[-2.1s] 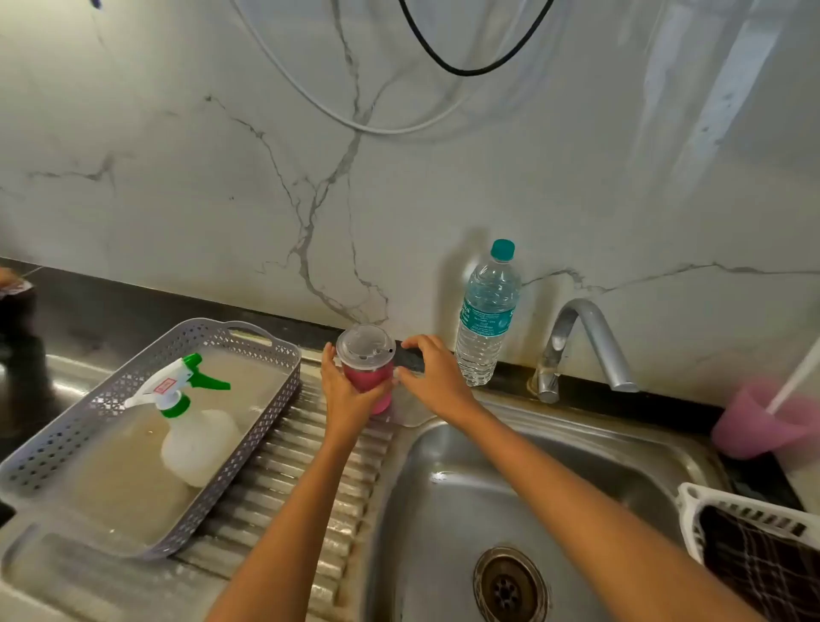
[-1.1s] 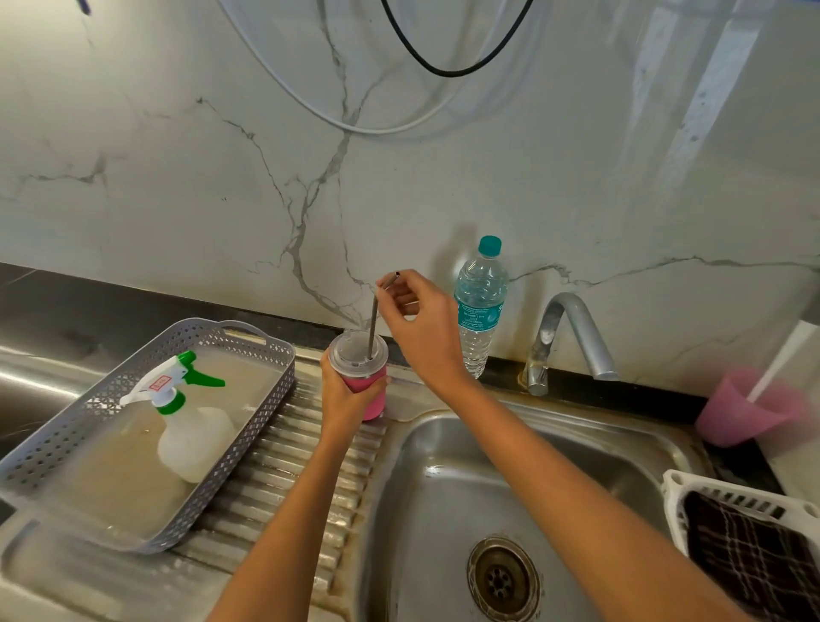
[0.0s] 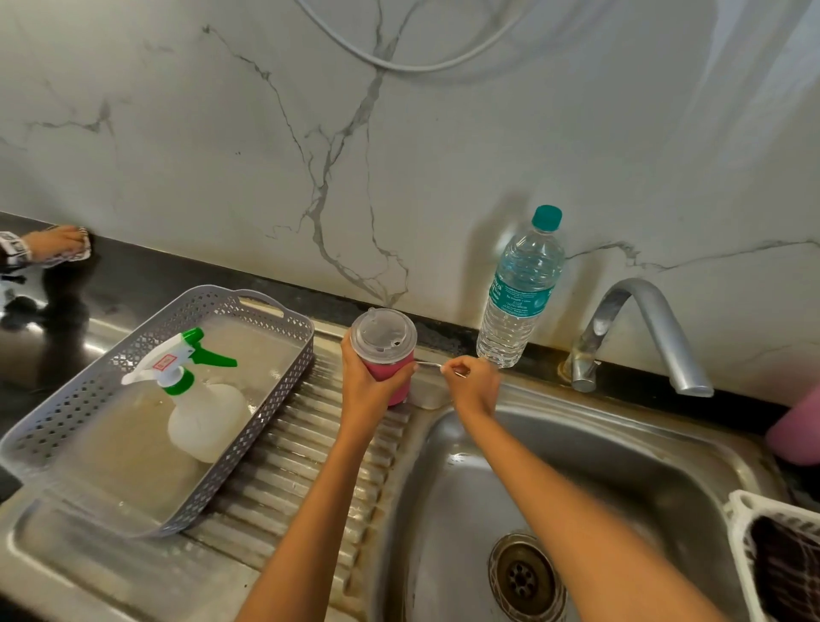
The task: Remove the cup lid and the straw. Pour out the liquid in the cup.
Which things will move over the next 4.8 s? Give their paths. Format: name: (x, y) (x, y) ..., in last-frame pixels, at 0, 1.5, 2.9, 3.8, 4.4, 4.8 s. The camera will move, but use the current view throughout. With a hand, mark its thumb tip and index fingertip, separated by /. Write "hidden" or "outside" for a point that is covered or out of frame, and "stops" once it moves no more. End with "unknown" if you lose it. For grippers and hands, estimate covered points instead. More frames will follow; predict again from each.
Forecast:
pink steel tumbler: (388, 372) (440, 469) (399, 475) (646, 535) (669, 503) (650, 505)
clear plastic lid: (383, 335) (466, 381) hidden (380, 417) stops
bent metal straw: (425, 364) (407, 369) stops
left hand: (417, 370)/(369, 322) (476, 479)/(435, 400) (439, 495)/(388, 410) (535, 567)/(497, 485) (518, 556)/(495, 490) (555, 561)/(521, 485)
right hand: (441, 369)/(441, 370) (442, 388)/(441, 355) (425, 518)/(418, 411) (641, 589)/(645, 487) (653, 542)/(648, 464) (634, 550)/(646, 461)

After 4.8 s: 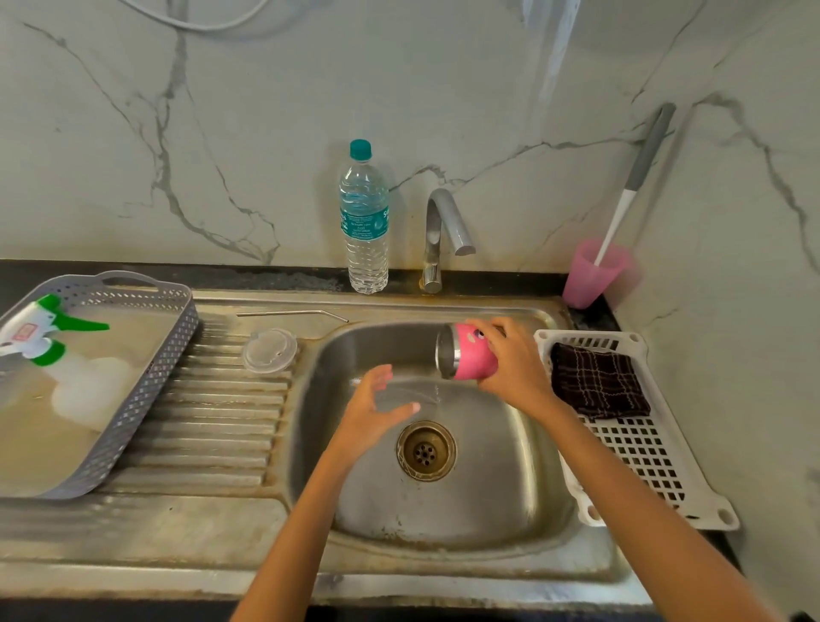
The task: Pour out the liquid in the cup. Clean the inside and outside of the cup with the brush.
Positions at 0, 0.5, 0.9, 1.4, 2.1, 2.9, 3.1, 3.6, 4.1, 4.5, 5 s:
pink steel tumbler: (477, 351) (462, 381) (479, 339) (485, 322) (453, 337) (398, 344) (397, 352) (393, 362) (392, 346) stops
grey and white bottle brush: (625, 200) (625, 200) (625, 200) (626, 197) (692, 116) (543, 343) (527, 346) (512, 363) (516, 350) (508, 363) (502, 350)
left hand: (416, 407)/(391, 367) (488, 398)/(462, 341) (502, 356)/(479, 303) (510, 340)/(486, 286) (481, 355)/(457, 300) (418, 382)/(406, 316) (415, 388)/(407, 322) (407, 395)/(405, 331) (406, 383)/(404, 317) stops
right hand: (472, 385)/(470, 322) (453, 417)/(465, 354) (569, 295)/(562, 279) (629, 241)/(626, 231) (663, 164)/(670, 166) (497, 342)/(504, 344) (481, 343)/(492, 344) (470, 364)/(484, 367) (473, 342)/(488, 352) (464, 354)/(477, 363) (456, 343)/(470, 354)

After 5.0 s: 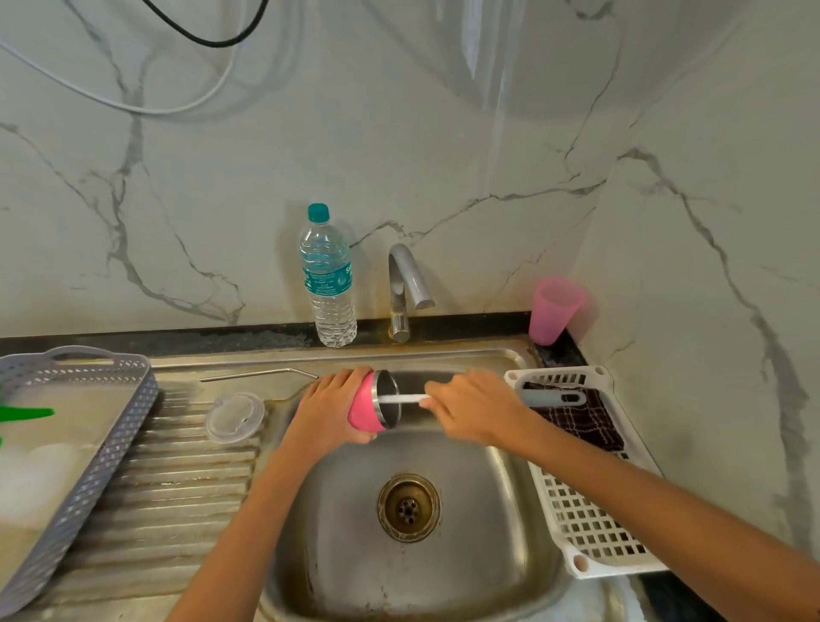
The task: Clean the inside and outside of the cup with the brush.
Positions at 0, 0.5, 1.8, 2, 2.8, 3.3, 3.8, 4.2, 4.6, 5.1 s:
pink steel tumbler: (359, 401) (353, 397) (345, 404) (346, 405) (359, 399) (355, 412) (360, 411) (347, 402) (338, 403) (331, 401)
grey and white bottle brush: (470, 399) (480, 415) (476, 402) (468, 404) (470, 399) (466, 414) (471, 406) (474, 420) (466, 427) (472, 401)
left hand: (377, 440)/(370, 370) (370, 435)/(364, 366) (361, 442)/(359, 371) (362, 442)/(360, 374) (377, 437)/(375, 367) (370, 451)/(371, 382) (371, 451)/(377, 379) (361, 441)/(367, 370) (353, 442)/(359, 371) (345, 440)/(350, 371)
right hand: (425, 395)/(441, 404) (434, 406)/(447, 413) (428, 391)/(443, 403) (420, 401)/(437, 411) (426, 392)/(439, 406) (417, 410)/(434, 421) (426, 397)/(441, 408) (421, 408)/(433, 422) (411, 418)/(425, 430) (427, 391)/(441, 406)

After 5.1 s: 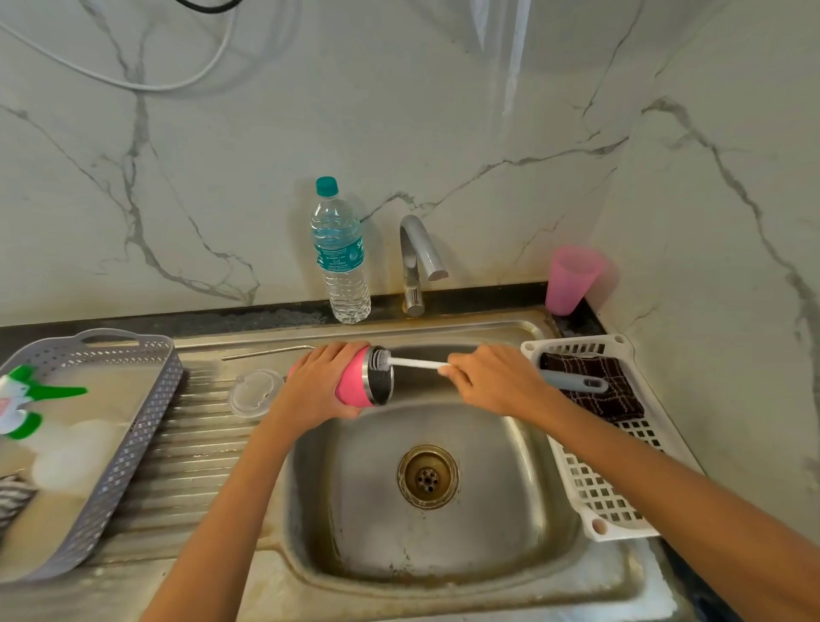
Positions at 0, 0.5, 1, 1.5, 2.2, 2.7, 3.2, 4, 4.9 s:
grey and white bottle brush: (488, 372) (486, 407) (489, 382) (490, 388) (487, 382) (475, 386) (478, 373) (481, 375) (480, 391)
left hand: (364, 413)/(366, 345) (362, 417)/(364, 348) (365, 425)/(370, 356) (372, 410)/(371, 342) (369, 413)/(369, 344) (375, 415)/(372, 344) (379, 411)/(373, 341) stops
right hand: (442, 363)/(457, 377) (433, 396)/(448, 404) (440, 373)/(454, 383) (443, 377)/(456, 387) (438, 372)/(452, 385) (420, 380)/(438, 389) (428, 363)/(444, 376) (433, 366)/(448, 381) (430, 381)/(444, 392)

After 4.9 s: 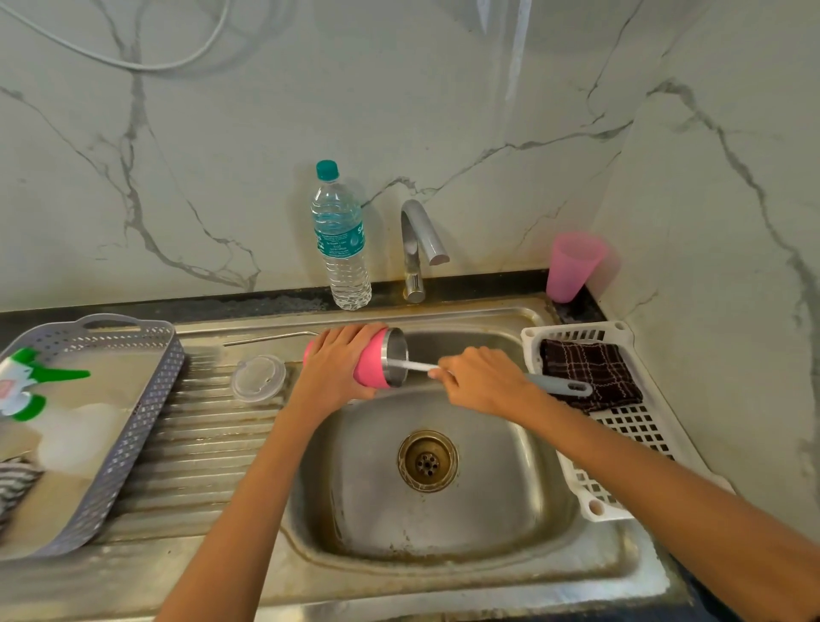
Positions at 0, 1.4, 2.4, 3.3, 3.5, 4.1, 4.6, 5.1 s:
pink steel tumbler: (364, 357) (370, 364) (360, 363) (353, 370) (348, 363) (352, 376) (362, 378) (361, 380)
grey and white bottle brush: (480, 376) (487, 362) (490, 380) (491, 361) (485, 386) (493, 360) (498, 382) (490, 393)
left hand: (382, 395)/(379, 327) (387, 400)/(386, 333) (375, 397)/(374, 331) (369, 405)/(369, 337) (364, 401)/(363, 334) (366, 409)/(370, 344) (380, 415)/(379, 349) (378, 417)/(378, 349)
right hand: (431, 366)/(444, 377) (434, 359)/(449, 372) (435, 372)/(451, 386) (438, 351)/(455, 369) (429, 375)/(446, 390) (439, 354)/(454, 364) (449, 373)/(464, 383) (432, 386)/(451, 398)

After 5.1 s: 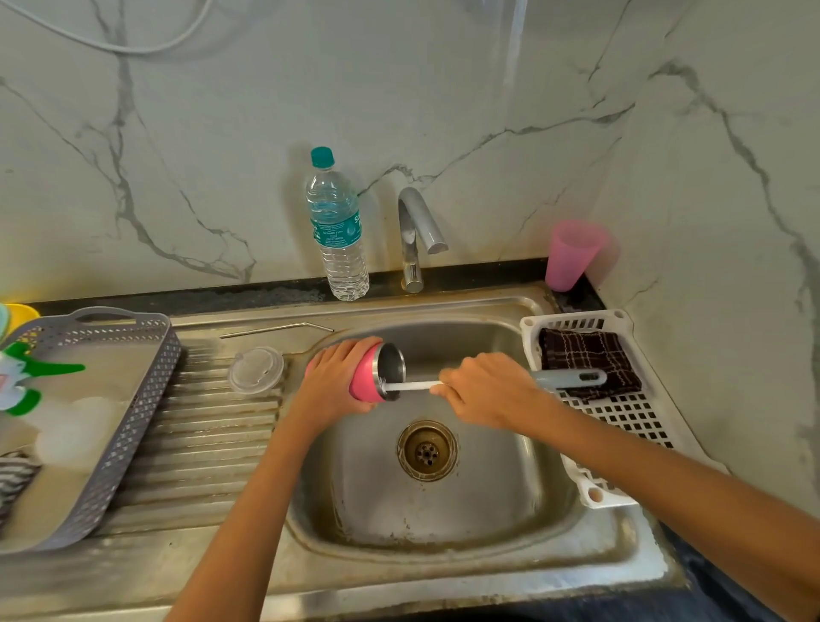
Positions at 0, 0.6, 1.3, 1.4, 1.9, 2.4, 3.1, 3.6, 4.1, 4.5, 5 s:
pink steel tumbler: (360, 371) (362, 378) (361, 369) (361, 366) (365, 363) (355, 367) (348, 361) (377, 361) (360, 352) (359, 357) (376, 368)
grey and white bottle brush: (489, 382) (493, 368) (487, 368) (481, 383) (491, 362) (486, 371) (492, 372) (484, 370) (500, 361) (504, 345) (489, 348)
left hand: (377, 408)/(376, 340) (372, 416)/(381, 351) (372, 407)/(377, 340) (371, 405)/(376, 339) (377, 401)/(383, 335) (367, 403)/(373, 337) (361, 399)/(365, 333) (384, 398)/(393, 332) (373, 387)/(375, 321) (371, 392)/(376, 324) (391, 403)/(392, 335)
right hand: (431, 376)/(450, 387) (442, 361)/(459, 370) (438, 355)/(450, 364) (429, 375)/(442, 382) (433, 356)/(449, 371) (431, 365)/(450, 382) (440, 368)/(460, 386) (431, 368)/(451, 383) (448, 354)/(465, 369) (451, 340)/(466, 352) (433, 343)/(454, 357)

